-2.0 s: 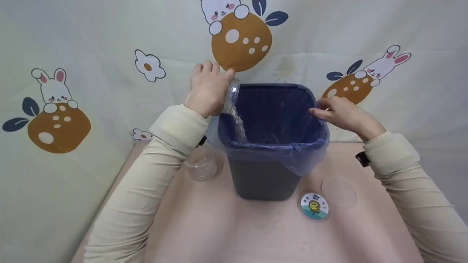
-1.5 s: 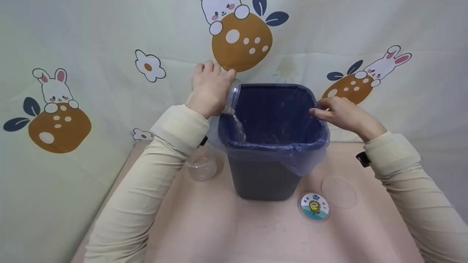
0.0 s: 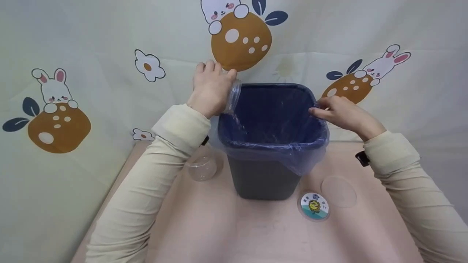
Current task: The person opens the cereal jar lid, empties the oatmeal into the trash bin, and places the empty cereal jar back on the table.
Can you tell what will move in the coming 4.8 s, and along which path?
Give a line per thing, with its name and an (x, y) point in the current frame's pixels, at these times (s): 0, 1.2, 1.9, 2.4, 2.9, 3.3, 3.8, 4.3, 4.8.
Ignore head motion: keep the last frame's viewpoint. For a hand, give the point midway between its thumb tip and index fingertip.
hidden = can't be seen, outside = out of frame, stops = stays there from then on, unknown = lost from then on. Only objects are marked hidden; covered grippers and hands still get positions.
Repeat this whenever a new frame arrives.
left hand: (221, 93) (222, 95) (223, 91) (224, 88) (224, 91) (224, 89) (225, 89) (226, 87) (226, 85)

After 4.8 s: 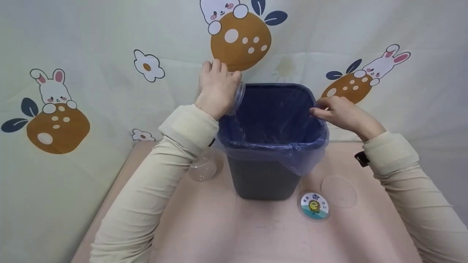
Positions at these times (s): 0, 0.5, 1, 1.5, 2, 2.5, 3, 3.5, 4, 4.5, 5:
left hand: (226, 85) (226, 87) (227, 86) (228, 85) (230, 84) (229, 85) (230, 85) (232, 86) (233, 85) (235, 86) (239, 88)

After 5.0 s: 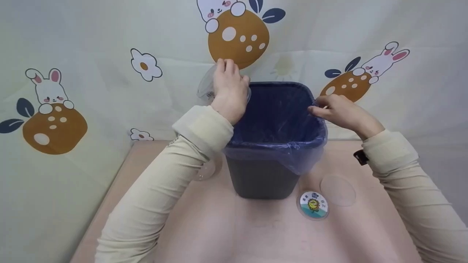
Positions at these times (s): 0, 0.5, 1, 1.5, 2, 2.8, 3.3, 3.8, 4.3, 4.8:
clear plastic cereal jar: (224, 88) (226, 88) (230, 87) (244, 77) (250, 80) (248, 62) (244, 83) (244, 84) (233, 81) (206, 87)
left hand: (237, 87) (243, 87) (244, 89) (246, 87) (250, 87) (256, 45) (248, 71) (252, 74) (232, 71) (210, 93)

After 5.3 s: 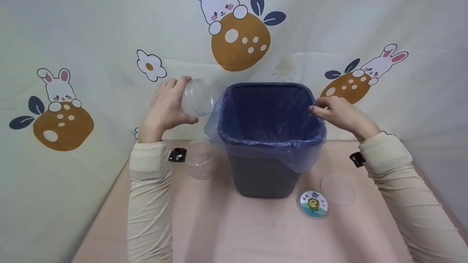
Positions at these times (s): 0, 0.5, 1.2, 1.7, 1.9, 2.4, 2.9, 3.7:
clear plastic cereal jar: (189, 99) (181, 122) (179, 149) (176, 168) (178, 174) (189, 185) stops
left hand: (192, 103) (182, 124) (177, 152) (176, 171) (178, 177) (186, 185) (186, 174) (206, 145)

